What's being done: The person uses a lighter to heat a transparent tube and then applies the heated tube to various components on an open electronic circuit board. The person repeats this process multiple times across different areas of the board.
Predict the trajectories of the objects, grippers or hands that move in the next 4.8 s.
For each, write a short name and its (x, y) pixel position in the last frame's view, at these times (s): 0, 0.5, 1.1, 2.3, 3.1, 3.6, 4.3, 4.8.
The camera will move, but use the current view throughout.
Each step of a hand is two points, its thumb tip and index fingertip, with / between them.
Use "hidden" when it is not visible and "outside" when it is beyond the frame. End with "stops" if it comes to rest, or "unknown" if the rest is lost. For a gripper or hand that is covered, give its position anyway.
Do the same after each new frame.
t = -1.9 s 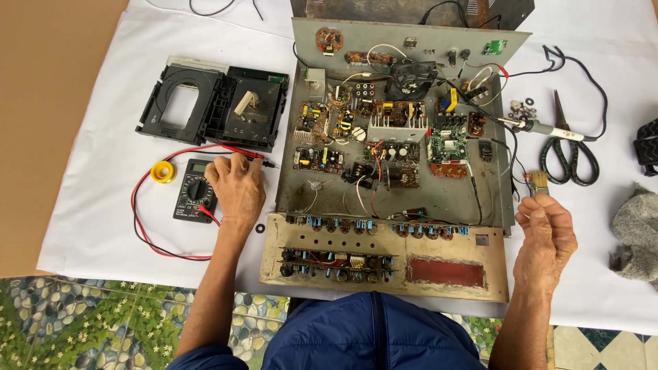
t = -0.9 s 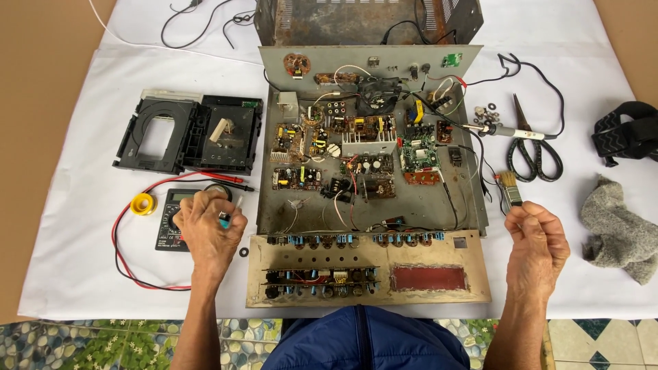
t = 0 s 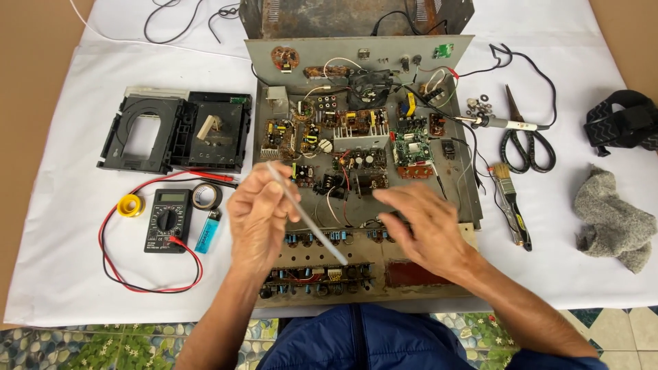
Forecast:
translucent glue stick tube: (306, 214) (391, 192) (518, 178) (442, 155) (424, 150) (462, 144) (457, 151) (459, 150)
blue lighter: (208, 232) (208, 232) (208, 232) (306, 198) (313, 196) (287, 186) (334, 195) (325, 200)
left hand: (277, 183)/(284, 176) (348, 206)/(356, 209) (203, 218)/(193, 211) (308, 200)/(326, 191) (358, 195)/(344, 172) (327, 180)/(323, 173) (350, 192)/(357, 208) (345, 194)/(326, 221)
right hand: (384, 213)/(374, 192) (393, 204)/(383, 195) (522, 179)/(511, 168) (447, 150)/(424, 148) (432, 144)/(415, 150) (472, 141)/(452, 143) (447, 153)/(437, 143) (446, 156)/(437, 142)

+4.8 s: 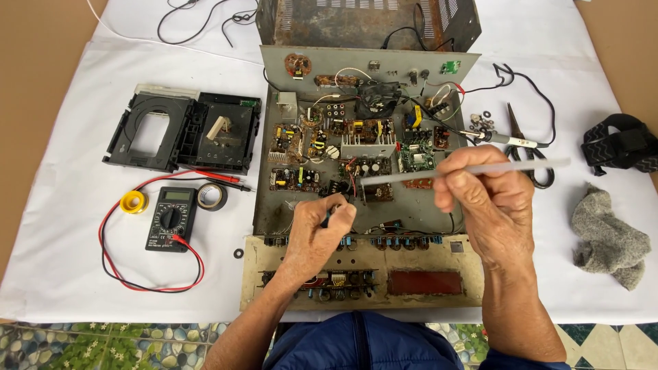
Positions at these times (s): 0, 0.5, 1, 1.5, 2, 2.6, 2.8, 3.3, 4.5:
translucent glue stick tube: (465, 172) (471, 182) (508, 169) (485, 186) (497, 163) (475, 152) (545, 156) (505, 172) (480, 172)
blue lighter: (332, 214) (327, 210) (344, 214) (363, 223) (374, 225) (421, 264) (392, 231) (375, 204) (361, 214)
left hand: (351, 208)/(330, 234) (354, 206)/(341, 228) (364, 203)/(355, 232) (383, 211)/(375, 235) (406, 226)/(388, 236) (443, 270)/(443, 214) (410, 235)/(415, 215) (387, 209)/(396, 207) (380, 201)/(369, 226)
right hand: (452, 177)/(444, 163) (450, 182)/(446, 176) (498, 159)/(493, 164) (474, 172)/(468, 183) (516, 153)/(510, 163) (488, 154)/(473, 151) (578, 161)/(553, 156) (513, 179)/(507, 168) (500, 161)/(483, 164)

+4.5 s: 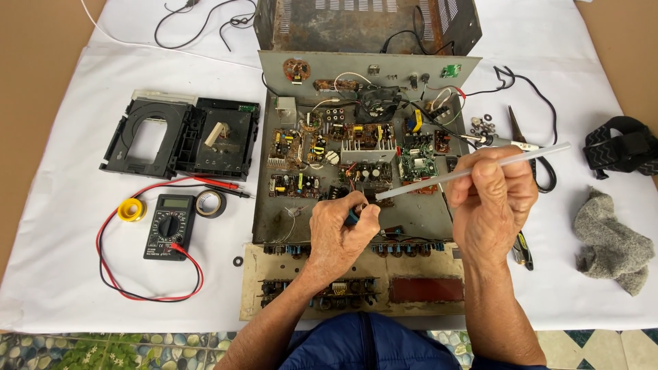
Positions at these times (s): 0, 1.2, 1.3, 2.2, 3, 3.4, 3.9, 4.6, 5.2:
translucent glue stick tube: (473, 172) (452, 176) (453, 177) (455, 180) (460, 181) (500, 170) (455, 166) (406, 155) (366, 152)
blue lighter: (355, 214) (362, 210) (361, 210) (362, 203) (360, 203) (352, 202) (215, 230) (229, 224) (225, 222)
left hand: (373, 201)/(363, 226) (376, 207)/(368, 208) (377, 206)/(368, 209) (377, 196)/(357, 197) (373, 196)/(357, 204) (365, 207)/(352, 198) (225, 231)/(212, 223) (231, 226)/(217, 218) (289, 196)/(298, 178)
right hand: (492, 161)/(475, 163) (465, 162)/(454, 171) (465, 164)/(454, 172) (470, 167)/(460, 174) (473, 170)/(460, 174) (514, 163)/(508, 168) (469, 161)/(460, 161) (398, 155)/(396, 153) (358, 156)/(356, 154)

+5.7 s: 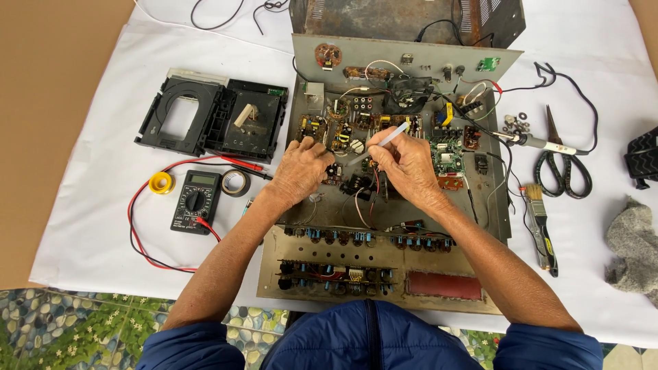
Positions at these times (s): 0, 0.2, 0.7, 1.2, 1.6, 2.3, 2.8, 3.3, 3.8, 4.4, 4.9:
translucent glue stick tube: (378, 144) (379, 145) (364, 165) (348, 174) (331, 182) (335, 183) (338, 180) (331, 184) (398, 165) (417, 161) (418, 159)
left hand: (324, 176)/(327, 164) (324, 175)/(328, 164) (331, 171)/(331, 166) (336, 164)/(338, 161) (332, 159)/(337, 158) (333, 163)/(339, 160) (334, 162)/(327, 163) (334, 163)/(327, 163) (330, 170)/(336, 162) stops
right hand: (374, 147)/(372, 145) (374, 148)/(373, 145) (355, 169)/(352, 163) (340, 177)/(332, 175) (327, 185)/(322, 183) (331, 184)/(332, 185) (331, 181)/(341, 183) (323, 185)/(327, 185) (393, 173)/(389, 166) (412, 161)/(408, 157) (412, 158)/(408, 155)

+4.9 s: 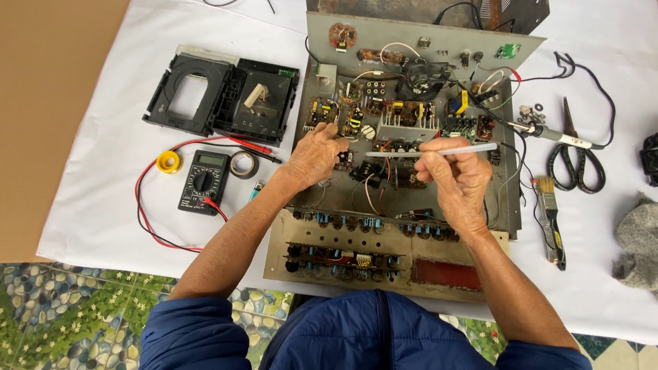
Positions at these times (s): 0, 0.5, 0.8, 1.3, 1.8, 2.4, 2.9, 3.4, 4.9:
translucent glue stick tube: (432, 152) (442, 155) (434, 156) (431, 151) (391, 152) (388, 151) (388, 147) (396, 151) (528, 223)
left hand: (336, 160)/(343, 154) (327, 162)/(335, 148) (327, 167)/(339, 149) (328, 169)/(339, 150) (336, 164)/(339, 151) (337, 165)/(339, 153) (338, 165)/(337, 155) (336, 164)/(338, 156) (258, 202)/(247, 195)
right hand: (426, 151)/(421, 147) (440, 154)/(435, 151) (431, 155)/(427, 152) (422, 147)/(414, 150) (361, 180)/(373, 164) (358, 171)/(376, 174) (363, 170)/(375, 170) (401, 153)/(388, 155) (552, 217)/(530, 220)

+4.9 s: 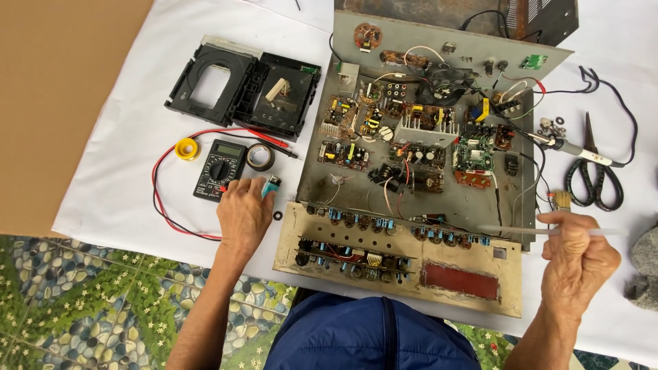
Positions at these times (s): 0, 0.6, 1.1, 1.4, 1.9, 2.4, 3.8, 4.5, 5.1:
translucent glue stick tube: (548, 231) (546, 230) (557, 217) (565, 199) (626, 208) (642, 205) (610, 197) (551, 193) (535, 193)
blue lighter: (269, 188) (274, 191) (263, 190) (294, 184) (297, 180) (332, 176) (411, 189) (422, 185) (424, 188)
left hand: (272, 193)/(262, 185) (274, 201)/(267, 187) (268, 193)/(263, 184) (301, 189)/(298, 177) (305, 184)/(304, 182) (338, 179)/(344, 162) (439, 188)/(415, 201) (454, 186)/(428, 190) (453, 195)/(427, 193)
right hand: (574, 226)/(550, 228) (559, 231)/(559, 231) (578, 228)/(565, 219) (578, 201)/(573, 195) (644, 213)/(627, 211) outside/(652, 209) (635, 198)/(616, 195) (575, 192)/(558, 193) (567, 187)/(550, 191)

